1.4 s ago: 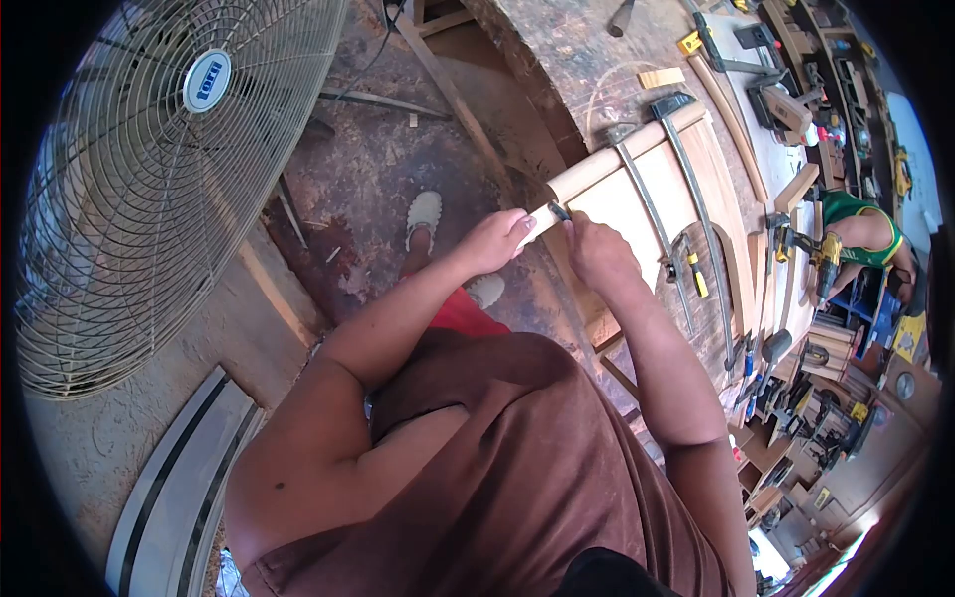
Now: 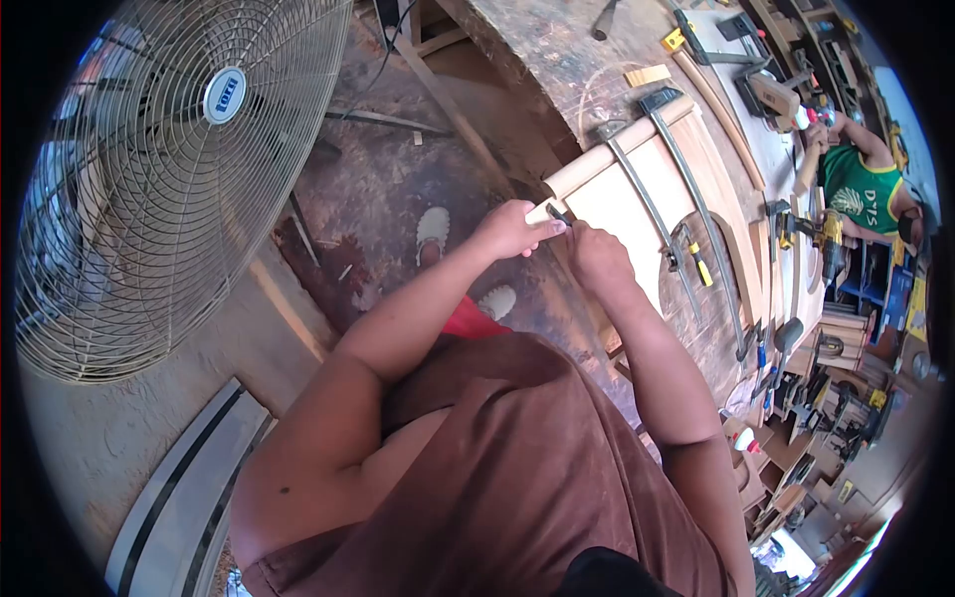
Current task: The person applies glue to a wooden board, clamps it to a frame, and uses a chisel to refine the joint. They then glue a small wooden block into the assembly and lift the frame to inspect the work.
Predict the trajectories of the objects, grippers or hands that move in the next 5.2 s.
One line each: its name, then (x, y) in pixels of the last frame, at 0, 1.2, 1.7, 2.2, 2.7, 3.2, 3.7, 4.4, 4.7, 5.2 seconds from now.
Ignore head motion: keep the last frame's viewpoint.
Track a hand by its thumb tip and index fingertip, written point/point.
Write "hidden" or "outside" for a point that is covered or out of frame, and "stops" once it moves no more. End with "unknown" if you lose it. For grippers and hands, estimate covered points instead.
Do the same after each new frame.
narrow dark-bladed chisel: (560, 216) (584, 242) (586, 240) (585, 247) (582, 245) (583, 246) (580, 243) stops
left hand: (562, 223)/(540, 230) (582, 223)/(593, 232) (574, 240)/(528, 216) (577, 237)/(528, 225) (573, 235)/(529, 227) (572, 234)/(529, 227) (573, 231)/(527, 230) (570, 225)/(526, 227) stops
right hand: (567, 227)/(580, 238) (601, 282)/(592, 249) (611, 278)/(602, 244) (611, 287)/(600, 252) (606, 281)/(596, 249) (605, 282)/(597, 249) (602, 278)/(592, 246) (596, 276)/(588, 245) stops

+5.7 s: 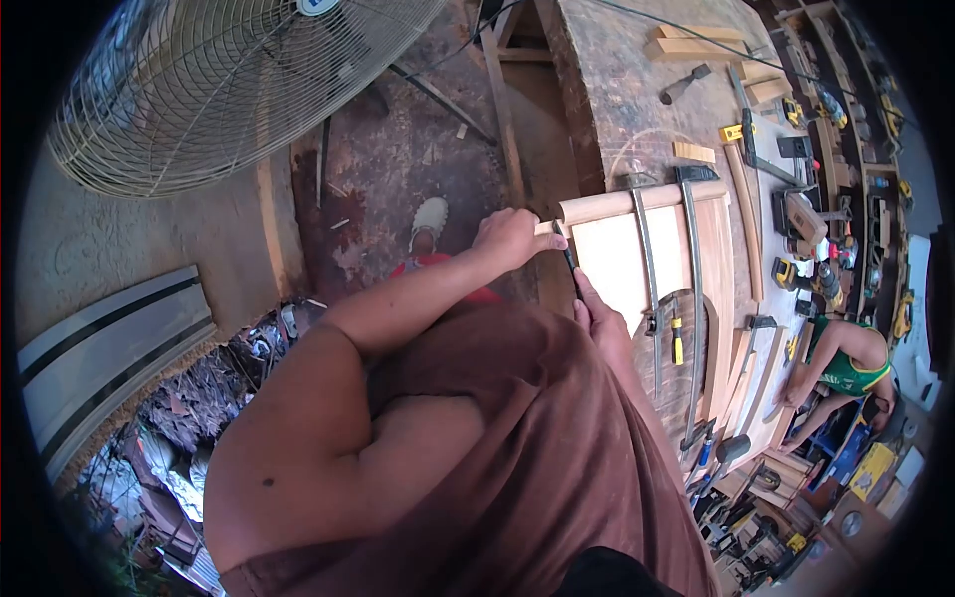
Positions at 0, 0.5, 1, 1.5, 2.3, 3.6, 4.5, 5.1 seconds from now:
narrow dark-bladed chisel: (570, 261) (573, 236) (587, 255) (623, 246) stops
small wooden block: (543, 228) (547, 230) (552, 232) (549, 231) (502, 230) (546, 209) (564, 232) (559, 234)
left hand: (567, 245)/(524, 235) (563, 248)/(527, 234) (559, 260)/(532, 232) (541, 239)/(538, 229) (531, 260)/(515, 229) (601, 234)/(572, 191) (633, 253)/(584, 207) (631, 244)/(574, 204)
right hand: (578, 300)/(580, 268) (576, 277)/(583, 241) (586, 302)/(598, 268) (613, 280)/(627, 257) stops

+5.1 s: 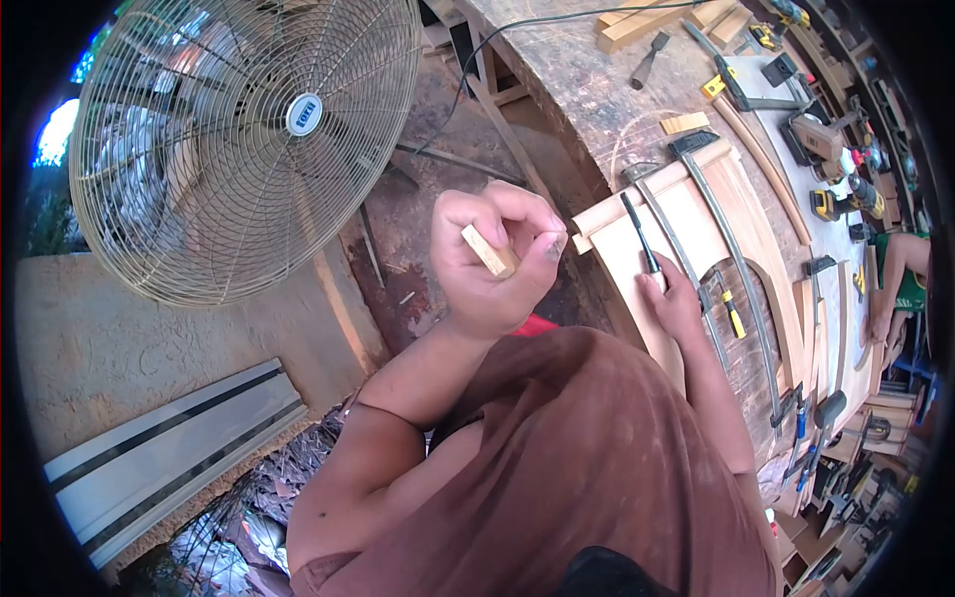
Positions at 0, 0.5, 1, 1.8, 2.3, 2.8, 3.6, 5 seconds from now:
narrow dark-bladed chisel: (642, 237) (640, 236) (642, 237) (641, 237) (642, 239) (641, 233) (651, 239) (666, 236)
small wooden block: (489, 251) (481, 239) (485, 242) (472, 192) hidden hidden hidden hidden
left hand: (561, 236)/(490, 224) (545, 220)/(483, 211) (549, 225)/(485, 215) (491, 173)/(484, 183) (445, 240)/(447, 252) (544, 68)/(551, 88) (718, 230)/(701, 240) (660, 71)/(657, 64)

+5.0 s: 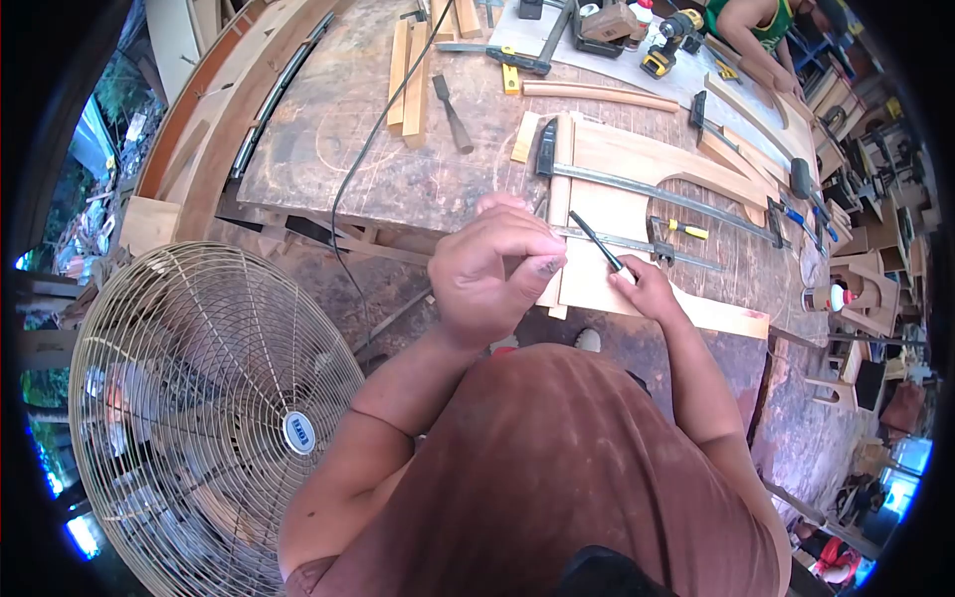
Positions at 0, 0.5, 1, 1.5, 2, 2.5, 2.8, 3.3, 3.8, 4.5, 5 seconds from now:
left hand: (558, 252)/(549, 245) (576, 246)/(564, 251) (521, 198)/(524, 235) (518, 197)/(521, 232) (517, 203)/(519, 233) (534, 215)/(528, 232) (556, 237)/(556, 233) (561, 243)/(559, 243) (547, 231)/(525, 260) (556, 293)/(564, 279) (570, 357)/(576, 365)

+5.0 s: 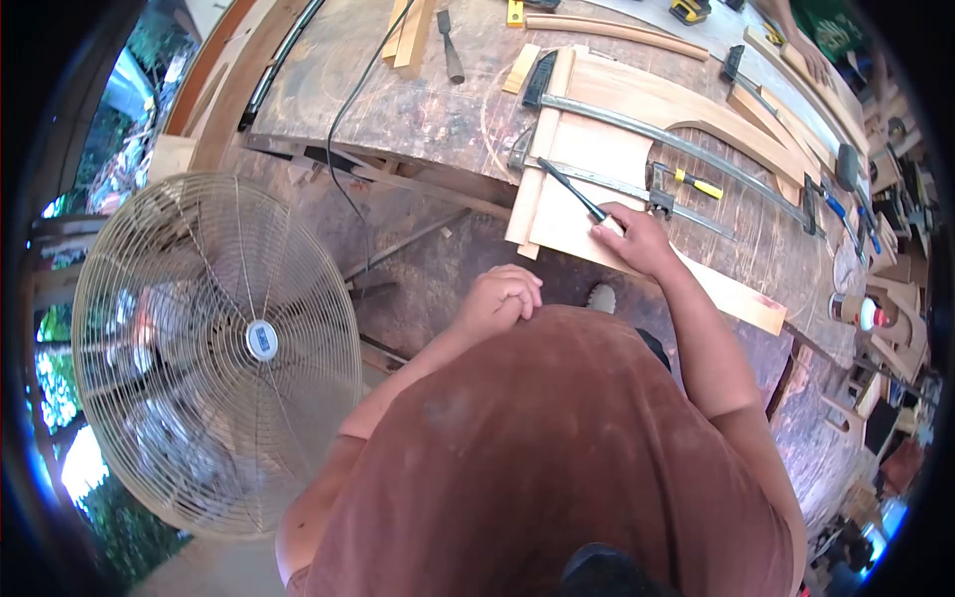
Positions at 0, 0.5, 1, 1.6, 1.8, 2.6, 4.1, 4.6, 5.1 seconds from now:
narrow dark-bladed chisel: (580, 197) (584, 214) (587, 208) (807, 269) (810, 263) (817, 252) stops
arched wooden frame with bar clamps: (619, 151) (619, 151) (619, 151) (619, 151) (619, 151) (621, 160) (614, 156) (623, 79) (658, 61)
left hand: (516, 298)/(522, 309) (576, 373)/(581, 351) (523, 367)/(552, 333) (490, 184)/(490, 176) (493, 165)/(513, 180) (530, 175)/(522, 183) (542, 209)/(536, 207) (544, 172)/(534, 151) (534, 125)/(528, 110)
right hand: (595, 228)/(599, 210) (601, 238)/(597, 216) (602, 240)/(607, 216) (797, 285)/(810, 273) (805, 286)/(816, 276) (763, 176)/(775, 154) (737, 135)/(738, 117) (808, 107)/(825, 90) unknown

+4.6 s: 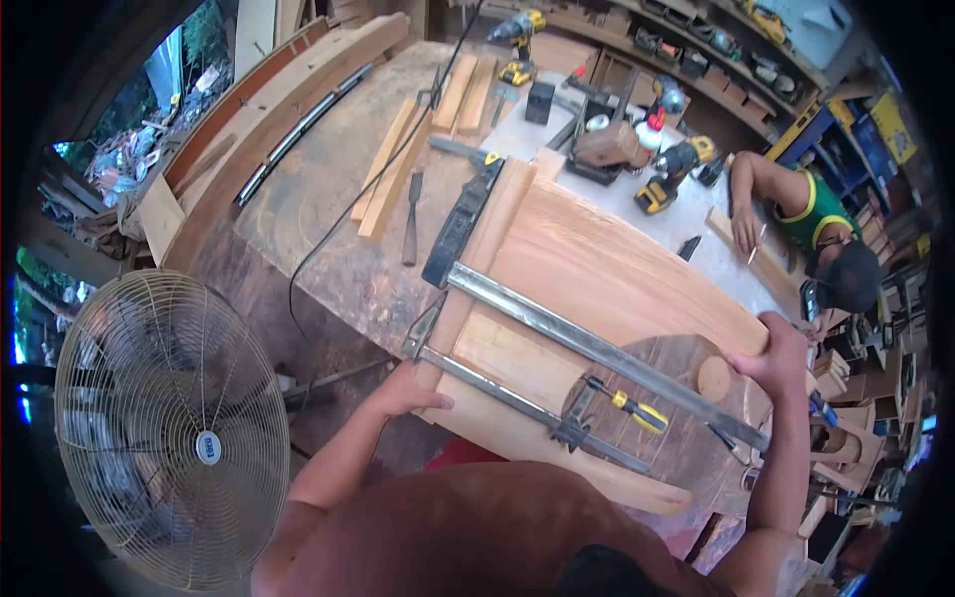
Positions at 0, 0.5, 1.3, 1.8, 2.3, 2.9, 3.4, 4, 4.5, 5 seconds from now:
arched wooden frame with bar clamps: (545, 316) (571, 320) (657, 387) (629, 408) (527, 370) (533, 367) (542, 383) (542, 388) (573, 351) (603, 366)
left hand: (451, 399)/(452, 369) (456, 345)/(458, 322) (475, 319)/(478, 303) (378, 251)/(387, 217) (425, 316)/(427, 220) (431, 301)/(417, 236) (434, 301)/(414, 240) (428, 303)/(408, 242) (370, 307)/(349, 210) (345, 314)/(358, 315)
right hand: (725, 355)/(757, 323) (749, 456)/(824, 428) (705, 481)/(769, 469) (717, 457)/(776, 438) (729, 435)/(789, 412) (725, 428)/(788, 404) (726, 427)/(787, 408) (728, 429)/(788, 405) (730, 426)/(787, 403) (725, 434)/(787, 409)

